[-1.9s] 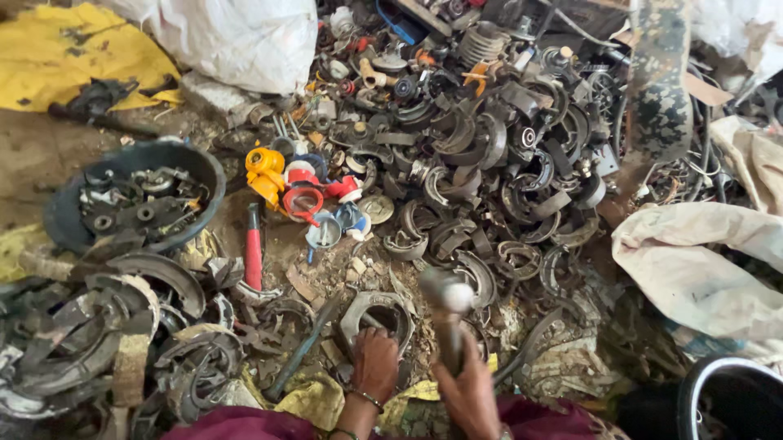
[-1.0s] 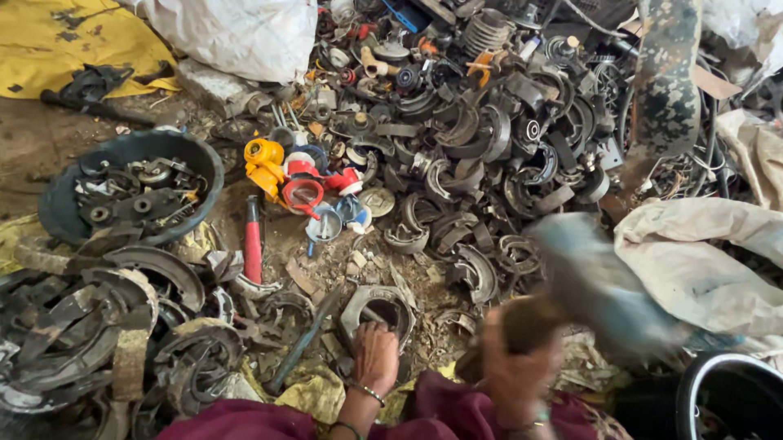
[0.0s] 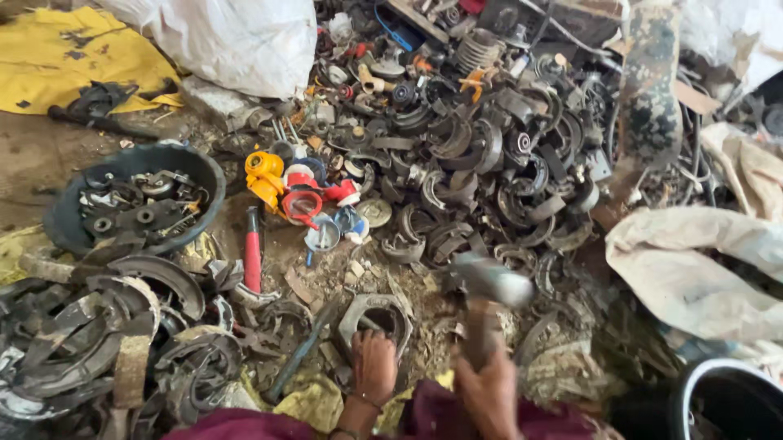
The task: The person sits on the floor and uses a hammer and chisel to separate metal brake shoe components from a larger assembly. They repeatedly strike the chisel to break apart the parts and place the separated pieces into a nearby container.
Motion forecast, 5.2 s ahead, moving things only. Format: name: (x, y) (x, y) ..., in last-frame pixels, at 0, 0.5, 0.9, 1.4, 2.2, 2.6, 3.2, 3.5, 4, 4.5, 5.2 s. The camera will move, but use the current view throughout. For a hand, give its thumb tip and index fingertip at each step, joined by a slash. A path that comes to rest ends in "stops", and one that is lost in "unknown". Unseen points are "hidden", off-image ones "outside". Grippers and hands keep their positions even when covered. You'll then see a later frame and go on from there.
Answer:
blue-headed sledge hammer with wooden handle: (486, 302) (437, 336) (524, 318) (641, 326) (447, 330) (641, 331) (601, 305) (416, 335) (574, 316) (619, 322) (614, 333)
left hand: (393, 349)/(391, 350) (391, 353)/(389, 357) (392, 352)/(391, 356) (389, 348)/(390, 350) (397, 353)/(393, 353) (384, 346)/(386, 348) (383, 339)/(383, 339) (385, 345)/(383, 346) (380, 344)/(385, 342) (385, 347)/(387, 348) (385, 349)/(391, 334)
right hand: (460, 357)/(476, 345) (428, 371)/(443, 358) (460, 348)/(470, 347) (514, 330)/(529, 325) (429, 361)/(440, 350) (528, 342)/(543, 335) (505, 339)/(521, 334) (423, 376)/(438, 358) (480, 341)/(493, 338) (509, 343)/(523, 337) (507, 349)/(523, 344)

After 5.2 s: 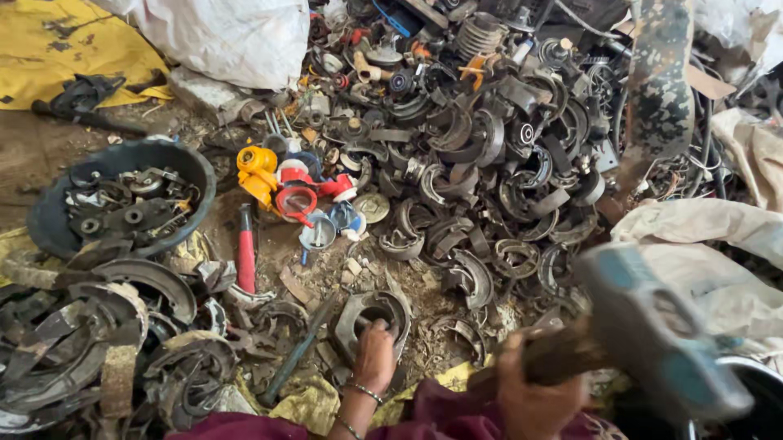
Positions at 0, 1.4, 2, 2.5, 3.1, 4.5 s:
blue-headed sledge hammer with wooden handle: (624, 336) (458, 328) (485, 330) (619, 343) (626, 330) (466, 320)
right hand: (512, 349)/(528, 344) (434, 379)/(462, 357) (455, 372)/(472, 359) (507, 357)/(527, 350) (510, 347)/(530, 340) (438, 355)/(451, 346)

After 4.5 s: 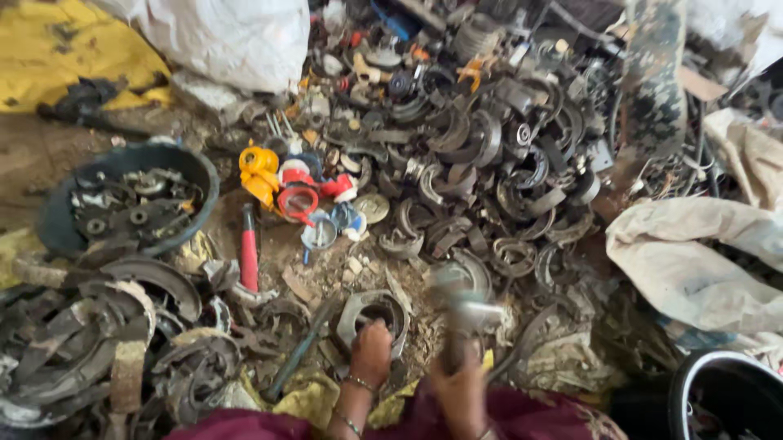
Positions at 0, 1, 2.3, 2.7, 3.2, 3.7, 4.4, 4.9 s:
blue-headed sledge hammer with wooden handle: (462, 320) (440, 322) (415, 319) (595, 278) (432, 319) (443, 328) stops
left hand: (386, 341)/(386, 344) (380, 335)/(383, 334) (383, 341)/(382, 344) (389, 340)/(389, 345) (384, 350)/(386, 346) (390, 311)/(383, 322) (381, 296)/(377, 307) (386, 344)/(390, 333)
right hand: (436, 356)/(448, 346) (430, 372)/(454, 348) (424, 365)/(445, 345) (510, 321)/(529, 315) (431, 384)/(445, 369) (436, 374)/(439, 361) (434, 375)/(441, 370) (435, 376)/(442, 374)

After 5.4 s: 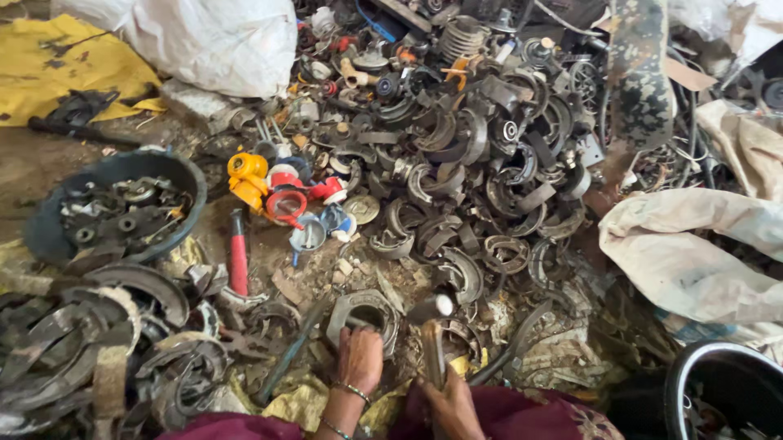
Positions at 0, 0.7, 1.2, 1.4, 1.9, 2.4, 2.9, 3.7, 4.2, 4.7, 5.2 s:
blue-headed sledge hammer with wooden handle: (431, 328) (432, 318) (409, 337) (460, 302) (416, 331) (481, 315) (566, 315) (521, 312) (563, 313) (462, 304) (415, 336)
left hand: (376, 342)/(378, 345) (373, 340)/(375, 341) (371, 347)/(372, 358) (375, 346)/(373, 347) (371, 347)/(374, 348) (375, 351)/(374, 349) (377, 354)/(374, 349) (376, 344)/(379, 336) (378, 343)/(381, 342) (377, 359)/(379, 344) (374, 347)/(376, 346)
right hand: (421, 377)/(431, 354) (426, 379)/(440, 361) (409, 385)/(427, 362) (444, 368)/(458, 357) (411, 382)/(427, 353) (446, 357)/(461, 347) (487, 354)/(507, 345) (457, 357)/(479, 345) (483, 348)/(504, 341) (447, 372)/(459, 358) (406, 378)/(422, 363)

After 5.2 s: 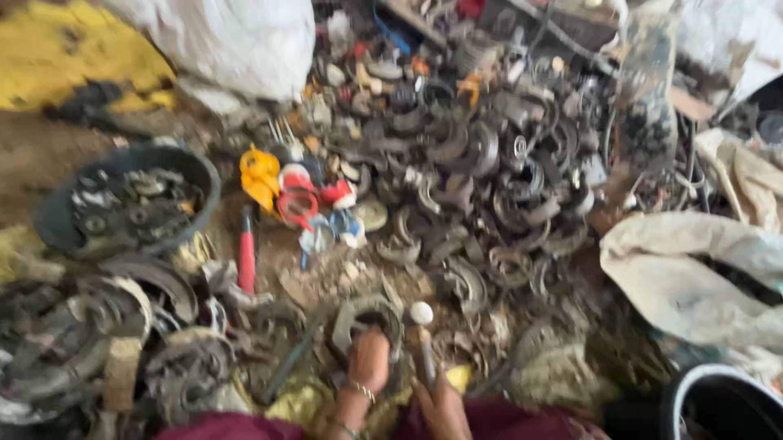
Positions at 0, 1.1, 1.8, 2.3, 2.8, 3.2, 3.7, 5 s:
blue-headed sledge hammer with wooden handle: (421, 335) (570, 327) (513, 328) (554, 313) (444, 318) (452, 320) (537, 314) (547, 309)
right hand: (411, 375)/(426, 361) (492, 365)/(497, 352) (467, 372)/(471, 362) (495, 359)/(502, 346) (444, 371)/(451, 359) (464, 355)/(474, 343) (487, 371)/(494, 355) (495, 373)/(504, 348)

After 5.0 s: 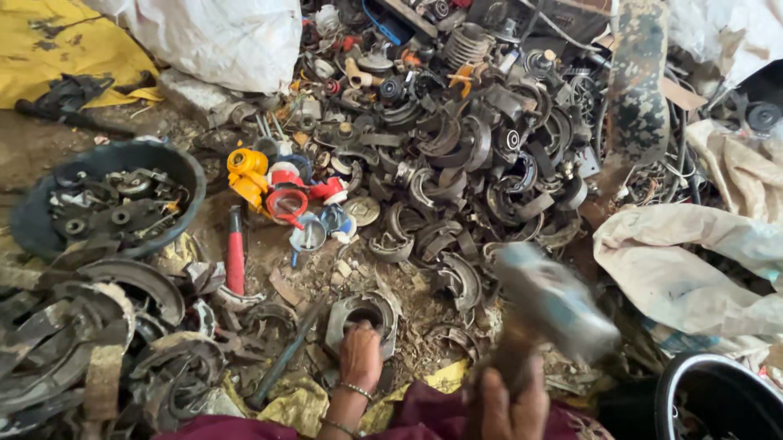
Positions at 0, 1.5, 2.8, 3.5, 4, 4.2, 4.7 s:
blue-headed sledge hammer with wooden handle: (541, 313) (513, 335) (613, 356) (592, 360) stops
curved metal brake shoe: (365, 317) (367, 317) (369, 315) (368, 313) (312, 330) (302, 336) (353, 334)
long curved metal blade tool: (514, 346) (514, 346) (514, 346) (526, 341) (528, 364) (545, 369) (575, 345)
left hand: (378, 344)/(380, 340) (381, 336)/(382, 335) (388, 337)/(365, 310) (342, 317)/(356, 318) (308, 329)/(327, 322) (300, 329)/(320, 320) (368, 331)/(358, 324)
right hand: (490, 380)/(499, 353) (469, 389)/(480, 370) (615, 352)/(603, 340) (473, 361)/(490, 358) (471, 368)/(491, 376) (512, 362)/(502, 368) (499, 370)/(508, 371)

